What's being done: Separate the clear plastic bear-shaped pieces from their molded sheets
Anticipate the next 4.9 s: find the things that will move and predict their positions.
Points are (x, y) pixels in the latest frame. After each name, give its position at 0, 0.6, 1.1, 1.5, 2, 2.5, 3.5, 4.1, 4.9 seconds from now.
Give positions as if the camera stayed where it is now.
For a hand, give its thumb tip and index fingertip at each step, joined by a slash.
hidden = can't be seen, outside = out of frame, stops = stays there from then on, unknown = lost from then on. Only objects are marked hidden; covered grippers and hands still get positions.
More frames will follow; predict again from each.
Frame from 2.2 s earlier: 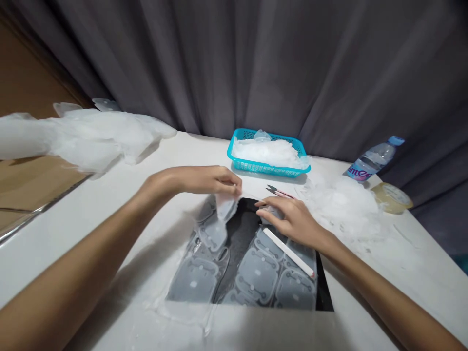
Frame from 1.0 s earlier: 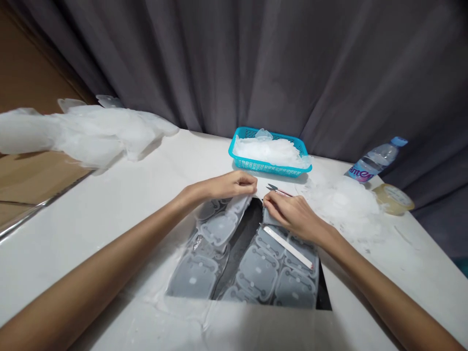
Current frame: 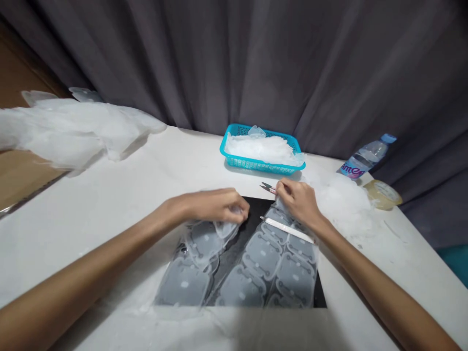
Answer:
translucent molded plastic sheet: (192, 259) (191, 258) (186, 234) (187, 237) (185, 239) (188, 235) (162, 253) (160, 249) (83, 185)
translucent molded plastic sheet: (272, 273) (283, 253) (276, 265) (276, 265) (280, 269) (286, 265) (277, 273) (277, 273) (267, 270)
white craft knife: (288, 230) (288, 230) (288, 230) (288, 230) (288, 230) (288, 230) (288, 230) (277, 244) (259, 223)
left hand: (245, 217)/(240, 223) (238, 198)/(240, 194) (208, 330)/(219, 282) (216, 331)/(215, 313) (210, 337)/(200, 323) (219, 281)/(200, 281) (202, 216)/(178, 230) (176, 192)/(175, 195) (64, 153)/(58, 135)
right hand: (277, 185)/(275, 195) (219, 300)/(225, 283) (219, 313)/(222, 314) (226, 305)/(222, 311) outside (231, 292)/(232, 301) outside (277, 246)/(285, 236) (260, 225)/(257, 226)

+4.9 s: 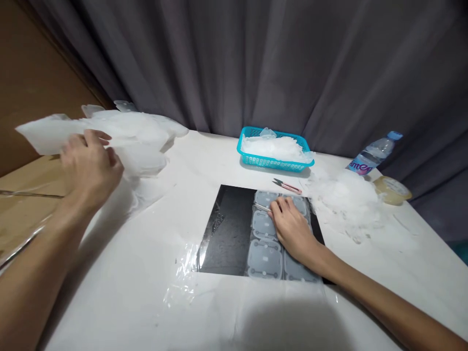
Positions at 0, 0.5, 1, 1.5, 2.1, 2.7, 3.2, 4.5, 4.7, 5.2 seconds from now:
translucent molded plastic sheet: (282, 249) (282, 248) (284, 262) (277, 232) (247, 241) (250, 245) (265, 236) (258, 237) stops
white craft knife: (272, 212) (274, 205) (274, 190) (312, 165) (289, 199) (291, 199) (291, 194) (287, 193) (294, 205) (318, 202)
left hand: (120, 151)/(115, 138) (260, 225)/(245, 226) (270, 261)/(280, 229) (235, 207)/(261, 203) (250, 225)/(241, 189) (265, 249)/(260, 218) (277, 269)/(259, 216) (236, 207)/(228, 205) (246, 203)/(244, 193) (270, 242)/(271, 207)
right hand: (273, 214)/(270, 215) (263, 204)/(270, 208) (258, 197)/(269, 206) (297, 174)/(296, 187) (273, 197)/(282, 199) (276, 205)/(284, 203) (278, 196)/(283, 197) (286, 197)/(276, 187) (290, 193)/(276, 183) (295, 190)/(284, 199)

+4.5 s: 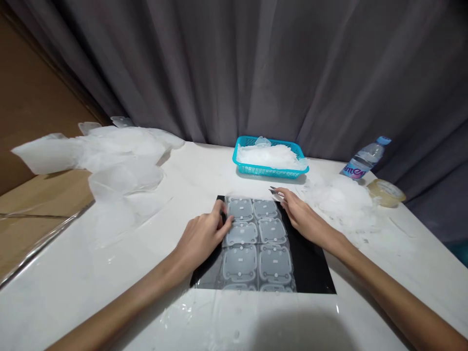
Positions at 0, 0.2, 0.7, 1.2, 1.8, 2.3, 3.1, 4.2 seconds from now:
white craft knife: (284, 203) (291, 214) (311, 213) (310, 216) (304, 219) (302, 229) (307, 243) (317, 207)
clear bear-shaped plastic piece: (265, 209) (265, 209) (265, 209) (265, 209) (265, 209) (265, 209) (265, 209) (275, 198)
left hand: (235, 218)/(227, 216) (245, 214)/(243, 204) (270, 253)/(269, 217) (276, 230)/(266, 201) (273, 232)/(270, 206) (272, 230)/(271, 205) (274, 229)/(270, 197) (275, 222)/(266, 185)
right hand: (284, 206)/(274, 196) (287, 202)/(273, 192) (291, 200)/(282, 208) (283, 222)/(282, 221) (279, 221)/(280, 222) (280, 222)/(279, 225) (278, 223)/(272, 219) (286, 197)/(279, 196)

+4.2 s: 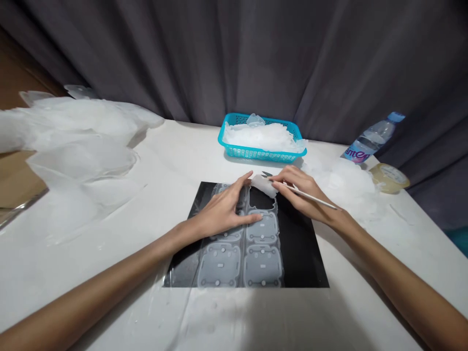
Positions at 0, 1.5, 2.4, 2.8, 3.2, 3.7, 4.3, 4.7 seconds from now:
white craft knife: (311, 197) (301, 232) (292, 230) (296, 231) (292, 229) (285, 229) (282, 206) (260, 199)
clear bear-shaped plastic piece: (263, 186) (261, 205) (251, 197) (261, 197) (230, 182) (222, 178) (223, 179) (221, 185)
left hand: (262, 214)/(253, 172) (260, 209)/(260, 209) (254, 201)/(251, 194) (258, 204)/(259, 204) (231, 171)/(227, 179) (215, 162)/(212, 169) (236, 178)/(225, 172) (230, 175)/(227, 179)
right hand: (275, 185)/(268, 185) (272, 206)/(267, 205) (269, 205)/(268, 204) (271, 207)/(264, 202) (277, 198)/(273, 200) (278, 203)/(279, 209) (262, 182)/(254, 178) (234, 185)/(233, 186)

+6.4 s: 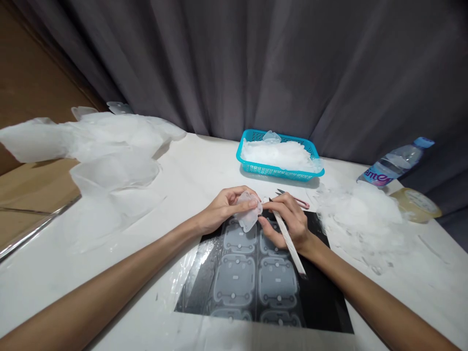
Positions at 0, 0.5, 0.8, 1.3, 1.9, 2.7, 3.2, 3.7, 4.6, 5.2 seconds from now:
translucent molded plastic sheet: (257, 257) (257, 257) (257, 257) (257, 257) (257, 257) (257, 257) (257, 273) (261, 298) (264, 288) (264, 288)
white craft knife: (289, 242) (293, 241) (290, 241) (290, 241) (275, 225) (283, 237) (286, 248) (295, 276) (291, 249) (283, 257)
clear bear-shaped plastic piece: (249, 211) (248, 213) (248, 214) (246, 216) (255, 136) hidden hidden hidden hidden hidden
left hand: (259, 203)/(258, 203) (260, 204)/(259, 205) (260, 205)/(259, 206) (261, 207)/(260, 208) (257, 132)/(256, 122) (244, 232)/(246, 202) (247, 246)/(249, 216) (253, 297)/(249, 224) (252, 258)/(255, 223) (251, 259)/(254, 224)
right hand: (263, 217)/(261, 208) (271, 210)/(261, 208) (268, 212)/(261, 211) (267, 210)/(263, 215) (263, 193)/(261, 201) (254, 210)/(245, 206) (256, 227)/(254, 227) (260, 252)/(262, 251) (257, 243)/(258, 244) (254, 249)/(253, 249)

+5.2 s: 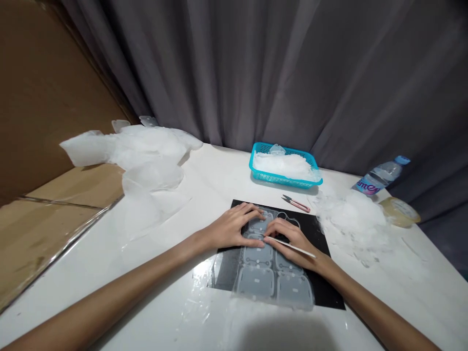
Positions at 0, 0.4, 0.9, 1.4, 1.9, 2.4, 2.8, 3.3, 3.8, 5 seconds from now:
translucent molded plastic sheet: (275, 269) (275, 269) (275, 269) (275, 269) (275, 269) (275, 269) (276, 265) (276, 263) (277, 263) (271, 252)
white craft knife: (291, 247) (288, 251) (296, 250) (293, 253) (288, 251) (299, 265) (301, 255) (296, 251) (298, 259) hidden
left hand: (265, 248)/(266, 222) (265, 248)/(267, 221) (266, 248)/(268, 221) (266, 247)/(269, 221) (266, 248)/(270, 222) (265, 230)/(247, 237) (268, 233)/(257, 241) (267, 233)/(258, 239) (268, 231)/(265, 231) (262, 220)/(264, 206)
right hand: (268, 239)/(267, 240) (266, 241)/(264, 240) (271, 241)/(274, 244) (271, 239)/(272, 245) (268, 239)/(263, 233) (271, 236)/(264, 227) (275, 234)/(268, 227) (273, 235)/(268, 230) (276, 238)/(269, 231) (254, 335)/(269, 342)

